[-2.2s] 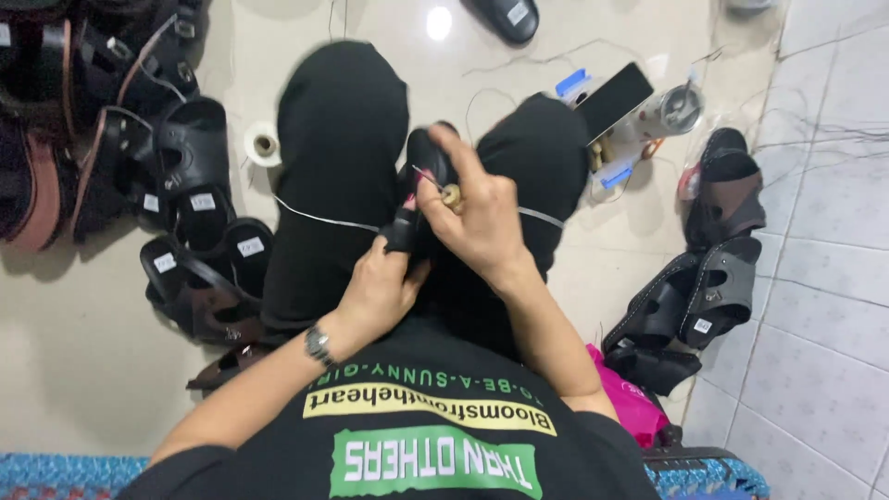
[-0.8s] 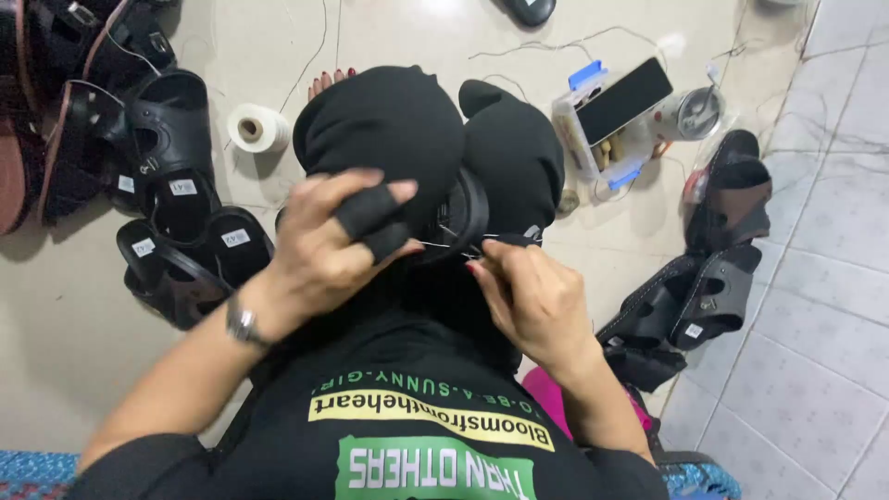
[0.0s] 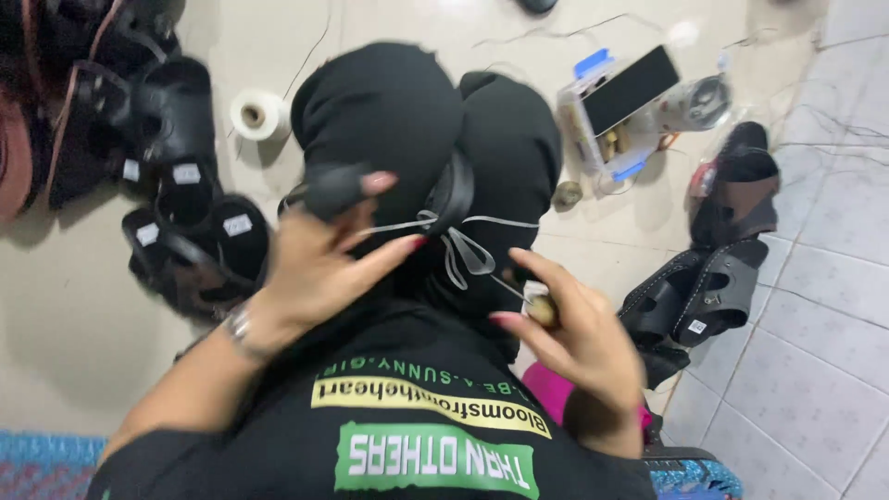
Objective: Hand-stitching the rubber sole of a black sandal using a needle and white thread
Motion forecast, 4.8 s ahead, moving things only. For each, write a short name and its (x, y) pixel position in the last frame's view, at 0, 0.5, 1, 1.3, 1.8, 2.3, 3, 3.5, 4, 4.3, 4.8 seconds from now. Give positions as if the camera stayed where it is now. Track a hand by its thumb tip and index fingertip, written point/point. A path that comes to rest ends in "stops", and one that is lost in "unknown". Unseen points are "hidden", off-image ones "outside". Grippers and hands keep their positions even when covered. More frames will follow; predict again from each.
black rubber-soled sandal: (453, 194) (467, 209) (460, 204) (460, 204) (460, 204) (467, 209) (458, 218) (462, 231) (453, 212) stops
wooden-handled stitching needle: (539, 307) (551, 282) (519, 279) (509, 277) (535, 265) (566, 251) (525, 260) (521, 265) (493, 239) (478, 244) (531, 288)
white thread: (456, 243) (480, 256) (467, 241) (461, 244) (456, 232) (491, 248) (474, 256) (474, 256) (444, 238) (442, 229) (460, 245)
left hand: (416, 252)/(398, 188) (454, 262)/(448, 200) (413, 234)/(413, 207) (411, 243)/(411, 210) (150, 168)/(115, 146) (442, 269)/(438, 222) (420, 285)/(434, 172) (447, 283)/(465, 206) (395, 290)/(403, 273) (439, 259)/(430, 231) (431, 286)/(404, 201)
right hand: (509, 311)/(511, 256) (534, 307)/(526, 296) (515, 273)/(494, 243) (499, 268)/(486, 248) (865, 302)/(869, 304) (542, 257)/(533, 261) (518, 274)/(488, 235) (520, 285)/(481, 241) (493, 256)/(493, 240) (486, 249)/(477, 229) (486, 281)/(490, 262)

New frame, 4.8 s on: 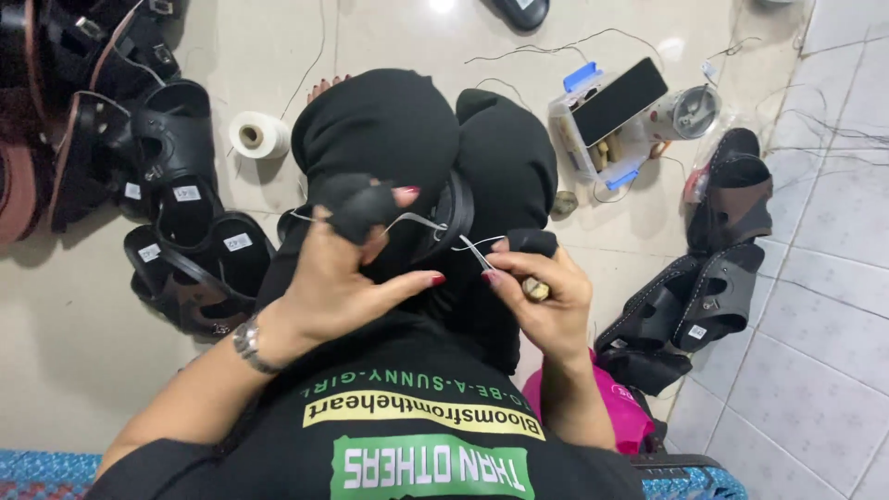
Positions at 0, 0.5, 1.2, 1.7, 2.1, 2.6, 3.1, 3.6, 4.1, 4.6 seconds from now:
black rubber-soled sandal: (450, 212) (468, 221) (462, 206) (464, 204) (455, 200) (458, 196) (455, 211) (461, 216) (452, 203) (447, 200)
wooden-handled stitching needle: (532, 287) (575, 295) (570, 263) (566, 242) (491, 201) (610, 223) (518, 265) (489, 259) (466, 257) (492, 268)
white thread: (464, 242) (487, 253) (463, 231) (492, 238) (359, 235) (451, 241) (460, 260) (460, 260) (460, 260) (409, 248)
left hand: (434, 281)/(412, 194) (471, 266)/(452, 201) (300, 174)/(308, 151) (464, 237)/(404, 231) (436, 270)/(397, 276) (242, 199)/(226, 204) (434, 277)/(457, 183) (438, 273)/(467, 185) (456, 299)/(419, 191) (356, 247)/(335, 149)
right hand: (487, 280)/(492, 261) (550, 307)/(540, 312) (833, 316)/(869, 326) (579, 224)/(561, 235) (456, 192)/(491, 183) (564, 244)/(582, 200) (512, 280)/(481, 245) (489, 273)/(471, 243) (473, 270)/(471, 244) (489, 283)/(464, 250)

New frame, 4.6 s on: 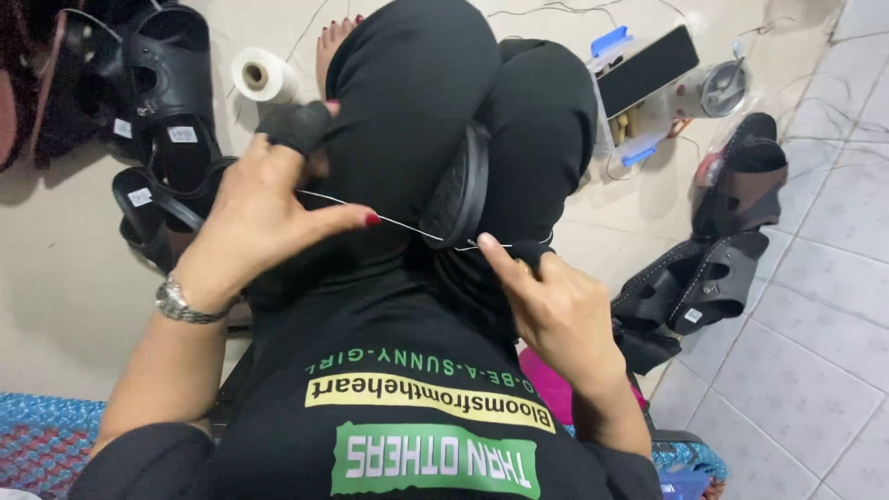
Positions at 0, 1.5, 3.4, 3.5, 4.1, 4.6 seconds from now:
wooden-handled stitching needle: (514, 262) (475, 248) hidden hidden (547, 241) (517, 268)
white thread: (424, 233) (456, 234) (466, 242) (468, 252) (440, 266) (465, 253)
left hand: (370, 233)/(350, 123) (436, 255)/(439, 227) (301, 170)/(279, 129) (401, 239)/(387, 212) (386, 326)/(333, 337) (421, 275)/(439, 176)
right hand: (509, 277)/(486, 242) (485, 255)/(482, 235) unknown

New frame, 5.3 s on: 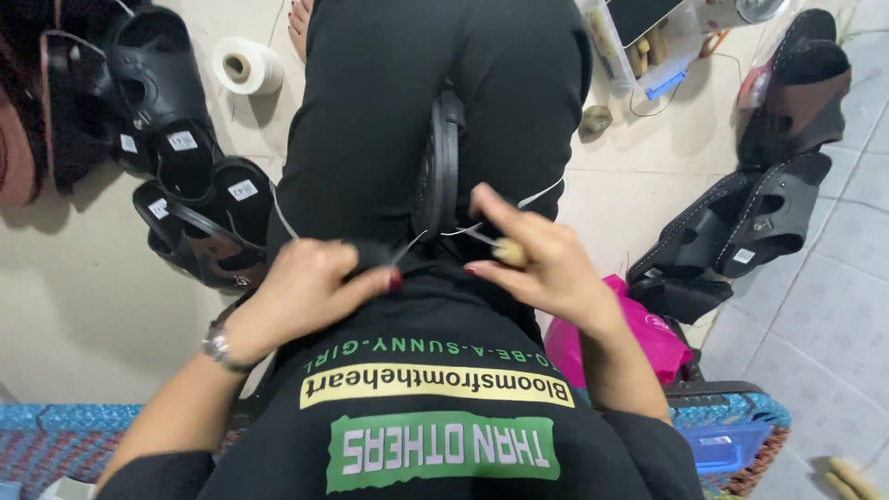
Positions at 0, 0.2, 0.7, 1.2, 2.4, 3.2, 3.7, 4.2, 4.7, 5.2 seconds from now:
black rubber-soled sandal: (439, 167) (439, 167) (439, 167) (442, 165) (433, 164) (446, 166) (452, 154) (445, 170) stops
wooden-handled stitching needle: (507, 251) (522, 249) (511, 243) (501, 238) hidden (553, 267) (572, 235) (568, 228) (564, 221) (560, 214)
white thread: (447, 233) (451, 236) (438, 231) (445, 230) (451, 226) (459, 240) (477, 224) (446, 231) (452, 228) (456, 238)
left hand: (390, 290)/(388, 272) (400, 259)/(403, 203) (233, 175)/(213, 193) (430, 244)/(438, 153) (445, 235)/(404, 198) (440, 251)/(414, 166) (468, 237)/(443, 196) (371, 226)/(370, 196) (225, 167)/(206, 172) (403, 250)/(349, 264)
right hand: (482, 266)/(483, 208) (482, 261)/(480, 258) (575, 221)/(572, 178) (493, 252)/(458, 216) (550, 294)/(521, 251) (502, 284)/(505, 280) (529, 252)/(538, 227) (535, 225)/(528, 201) (701, 261)/(723, 216) (545, 206)/(542, 212)

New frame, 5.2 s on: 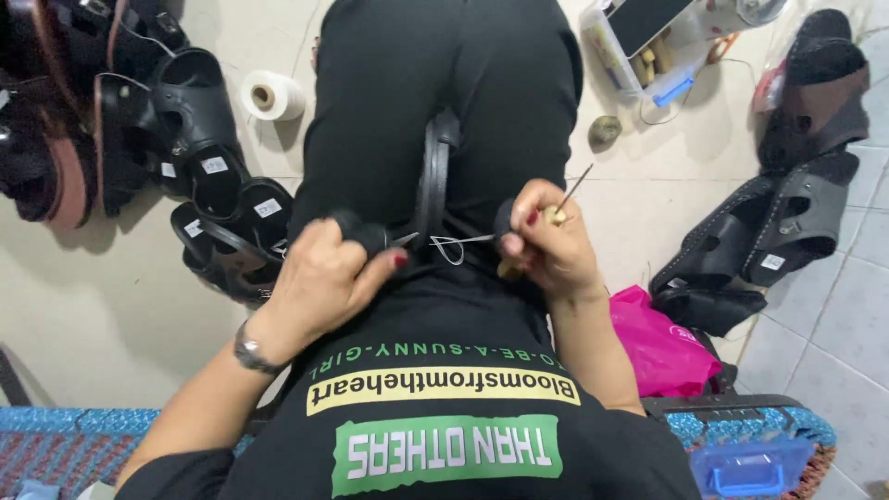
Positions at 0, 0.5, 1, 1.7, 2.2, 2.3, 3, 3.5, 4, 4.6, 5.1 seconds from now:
wooden-handled stitching needle: (550, 217) (526, 225) (500, 234) (460, 230) (520, 276) (534, 286) (490, 266) (506, 261) (519, 256) (515, 220) (496, 243)
white thread: (447, 246) (447, 246) (449, 240) (421, 236) (444, 237) (449, 236) (433, 255) (439, 234) (443, 244) (425, 261) (441, 240)
left hand: (397, 259)/(347, 275) (207, 215)/(167, 206) (433, 257)/(435, 168) (381, 273)/(395, 258) (440, 251)/(402, 208) (442, 254)/(398, 196) (450, 258)/(411, 247) (348, 234)/(326, 212) (413, 276)/(390, 265) (376, 320)/(338, 335) (428, 278)/(427, 171)
right hand: (533, 210)/(533, 216) (564, 228)/(534, 193) (502, 250)/(457, 221) (469, 242)/(463, 224) (512, 282)/(476, 242) (529, 299)/(506, 260) (462, 286)/(469, 286) (563, 222)/(558, 212) (503, 258)/(493, 242) (477, 209)/(486, 216) (494, 259)/(454, 227)

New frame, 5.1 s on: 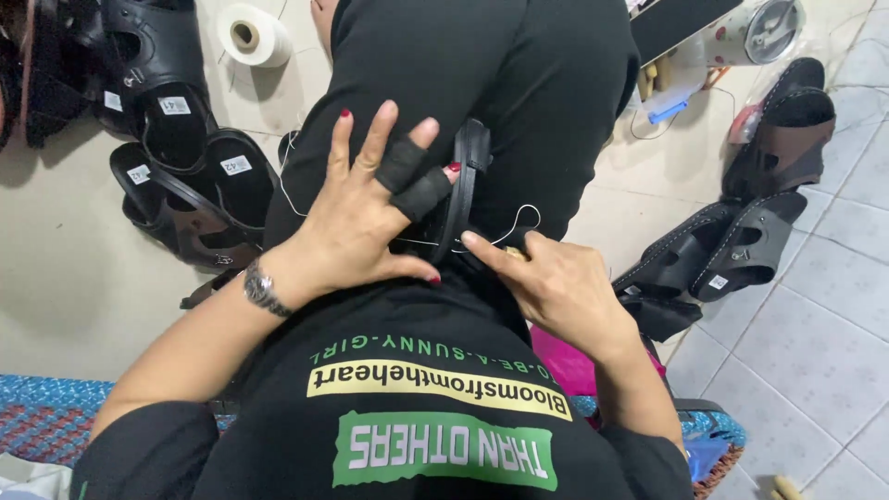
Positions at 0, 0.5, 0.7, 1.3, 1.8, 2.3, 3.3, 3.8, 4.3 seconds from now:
black rubber-soled sandal: (461, 187) (462, 183) (458, 181) (455, 177) (455, 177) (455, 177) (461, 170) (449, 175) (460, 171)
wooden-handled stitching needle: (511, 254) (495, 249) (462, 236) (456, 227) (456, 230) (460, 232) (514, 271) (521, 292) (501, 297)
white thread: (457, 247) (457, 247) (457, 247) (432, 236) (430, 237) (427, 240) (455, 235) (445, 248) (456, 255)
left hand: (431, 278)/(452, 168) (438, 265)/(461, 175) (435, 257)/(430, 187) (421, 256)/(421, 235) (394, 254)/(393, 234) (391, 272)/(399, 253) (456, 251)/(420, 228) (414, 273)/(393, 177) (452, 266)/(437, 194)
right hand: (505, 269)/(471, 232) (495, 260)/(464, 225) (473, 249)/(464, 223) (469, 236)/(461, 221) (469, 236)/(461, 222) (468, 245)/(466, 226) (476, 284)/(477, 269) (490, 276)/(495, 246) (513, 298)/(495, 288)

